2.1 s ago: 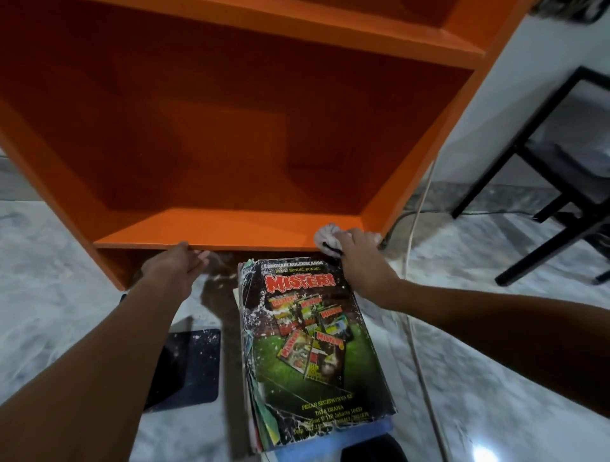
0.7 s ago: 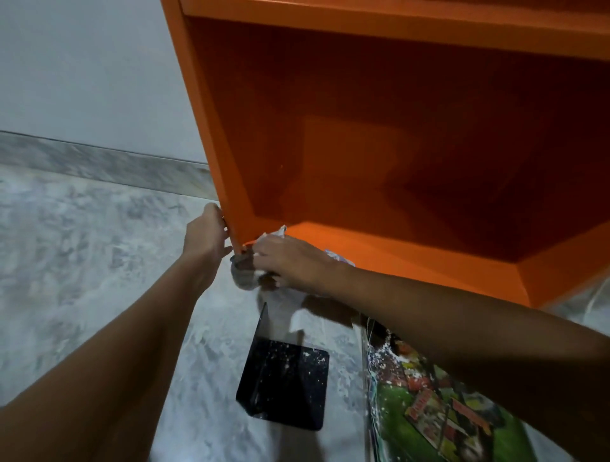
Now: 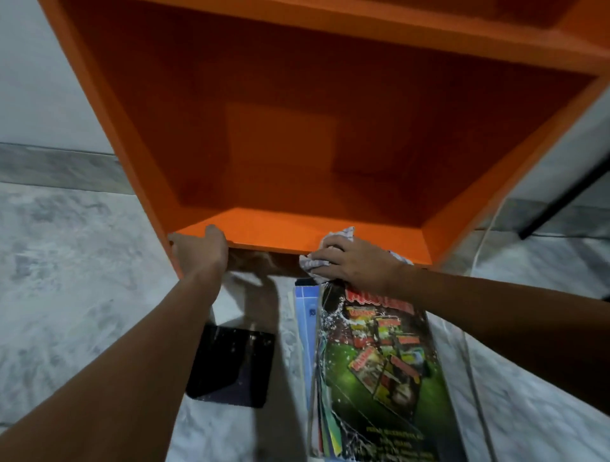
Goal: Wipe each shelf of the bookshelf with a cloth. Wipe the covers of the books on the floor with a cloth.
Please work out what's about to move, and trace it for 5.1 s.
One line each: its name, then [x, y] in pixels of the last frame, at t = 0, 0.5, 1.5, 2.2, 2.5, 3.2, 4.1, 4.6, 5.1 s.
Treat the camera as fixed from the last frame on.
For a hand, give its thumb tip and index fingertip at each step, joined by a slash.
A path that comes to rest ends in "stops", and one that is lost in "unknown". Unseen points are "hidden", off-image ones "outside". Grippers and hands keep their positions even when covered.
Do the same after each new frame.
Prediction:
white checkered cloth: [329, 252] [378, 269] [310, 217] [481, 304] [483, 393] [482, 416] [485, 424] [489, 419] [488, 419]
bundle of Misteri magazines: [386, 367] [386, 367] [386, 367] [386, 367] [448, 398] [448, 405] [443, 398] stops
left hand: [207, 227]/[172, 234] [239, 224]/[229, 237] [294, 171]/[297, 186] [402, 299]/[396, 318] [440, 352]/[404, 344] [450, 371]/[431, 365] [447, 359]/[393, 332] [439, 356]/[404, 329] [436, 351]/[390, 333]
right hand: [344, 275]/[315, 263] [393, 281]/[370, 264] [305, 172]/[289, 176] [482, 249]/[462, 275] [482, 346]/[470, 359] [475, 360]/[469, 368] [482, 366]/[476, 373] [493, 368]/[488, 372] [490, 365]/[483, 374]

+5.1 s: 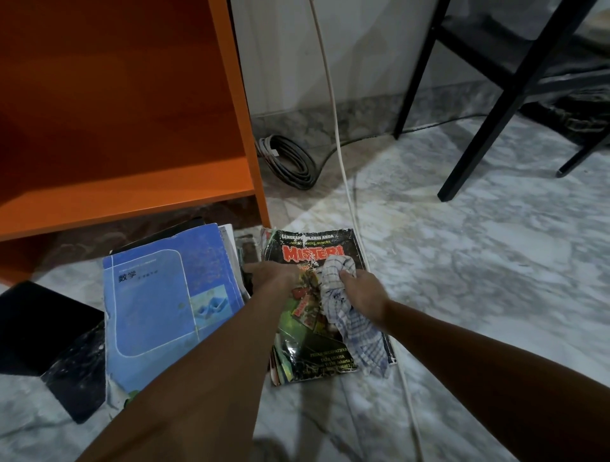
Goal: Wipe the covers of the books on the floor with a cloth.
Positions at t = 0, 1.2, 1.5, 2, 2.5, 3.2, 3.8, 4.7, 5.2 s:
white checkered cloth: [351, 315] [303, 220] [258, 185] [199, 194] outside outside outside [67, 152] [121, 241]
bundle of Misteri magazines: [316, 307] [230, 190] [194, 184] [162, 209] [164, 261] [156, 258] [166, 261] [154, 233] [143, 267]
left hand: [294, 272]/[254, 269] [83, 67]/[130, 126] outside/[42, 147] outside outside/[4, 185] outside outside/[25, 187] outside outside/[21, 203]
right hand: [342, 267]/[349, 277] [281, 152]/[258, 186] [186, 93]/[185, 135] [153, 116]/[180, 160] outside outside outside [71, 122]/[77, 100] [119, 223]/[130, 208]

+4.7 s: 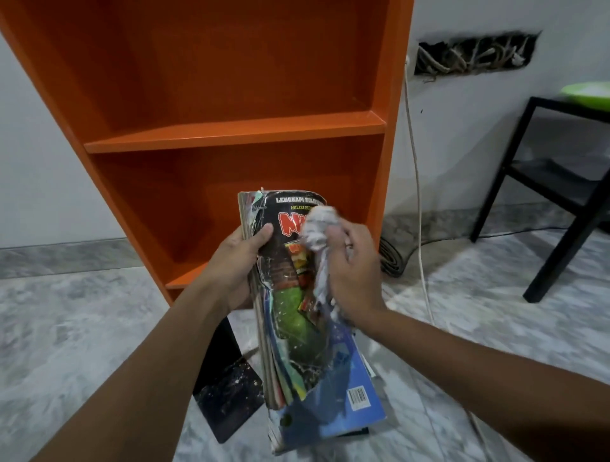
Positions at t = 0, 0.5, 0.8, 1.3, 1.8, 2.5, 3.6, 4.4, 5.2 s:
white checkered cloth: [320, 243] [300, 295] [262, 320] [244, 393] [269, 375] [250, 302] [362, 352] [260, 302] [232, 356]
bundle of Misteri magazines: [291, 295] [273, 322] [288, 326] [285, 334] [280, 337] [286, 352] [273, 323] [257, 277] [277, 318]
left hand: [274, 227]/[280, 223] [257, 261]/[263, 265] [264, 287]/[272, 298] [252, 295]/[260, 299] [245, 306]/[253, 304] [250, 313]/[255, 311] [236, 272]/[242, 280] [234, 276]/[236, 277] [226, 307]/[243, 313]
right hand: [332, 230]/[328, 219] [306, 284]/[306, 275] [256, 333]/[260, 306] [249, 407]/[234, 390] [271, 385]/[266, 368] [261, 297]/[248, 286] [313, 286]/[305, 296] [252, 330]/[264, 323] [234, 339]/[225, 310]

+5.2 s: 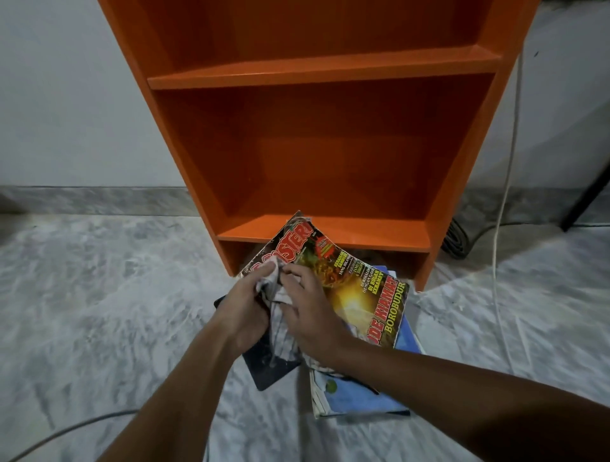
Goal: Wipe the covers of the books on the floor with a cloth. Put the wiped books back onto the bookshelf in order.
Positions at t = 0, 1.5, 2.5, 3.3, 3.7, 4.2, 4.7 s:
white checkered cloth: [279, 314] [354, 283] [346, 311] [407, 342] [375, 284] [322, 142] [283, 113]
bundle of Misteri magazines: [329, 284] [307, 307] [301, 301] [302, 258] [237, 61] outside outside
left hand: [277, 265]/[294, 273] [258, 243]/[267, 258] [253, 244]/[261, 254] [233, 162]/[246, 179] outside outside outside
right hand: [282, 298]/[275, 267] [362, 294]/[353, 278] [347, 293]/[339, 271] [402, 272]/[395, 286] [386, 143]/[367, 189] outside/[322, 1] outside/[244, 13]

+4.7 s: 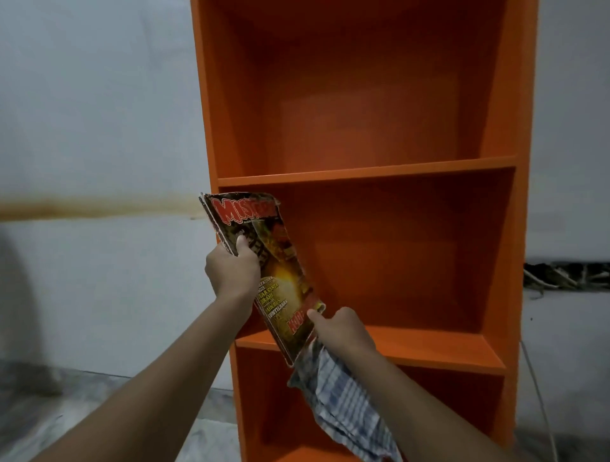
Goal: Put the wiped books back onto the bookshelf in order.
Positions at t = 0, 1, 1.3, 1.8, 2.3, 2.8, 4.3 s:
white checkered cloth: [341, 402] [288, 368] [294, 367] [286, 367] [299, 364] outside outside
bundle of Misteri magazines: [270, 271] [272, 263] [268, 263] [267, 262] [267, 262] [256, 260] [256, 260]
left hand: [238, 234]/[248, 248] [257, 260]/[256, 257] [256, 260]/[255, 256] [253, 272]/[250, 268] [256, 276]/[251, 282] [301, 353]/[305, 362] outside
right hand: [310, 307]/[317, 327] [255, 320]/[273, 319] [264, 320]/[282, 321] [258, 319]/[269, 323] [281, 311]/[281, 318] [355, 397]/[354, 402] outside

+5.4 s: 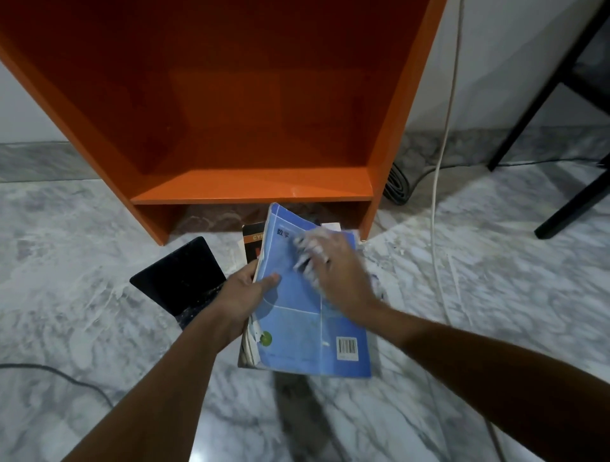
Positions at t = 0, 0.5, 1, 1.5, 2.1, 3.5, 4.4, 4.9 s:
white checkered cloth: [313, 253] [350, 273] [396, 279] [369, 184] [258, 257] [311, 241] [250, 289] [385, 309]
blue math textbook: [307, 300] [317, 285] [321, 282] [317, 201] [279, 237] [263, 277] [286, 271] [288, 277]
left hand: [278, 272]/[282, 262] [287, 257]/[287, 247] [280, 254]/[284, 242] [273, 168]/[255, 174] [210, 205]/[243, 214] [191, 210]/[218, 221] [199, 206]/[219, 224] [204, 198]/[226, 213]
right hand: [314, 249]/[305, 240] [352, 271]/[344, 261] [395, 237]/[386, 248] [332, 178]/[345, 190] [250, 285]/[241, 252] [313, 251]/[308, 234] [251, 315]/[243, 273] [384, 264]/[388, 261]

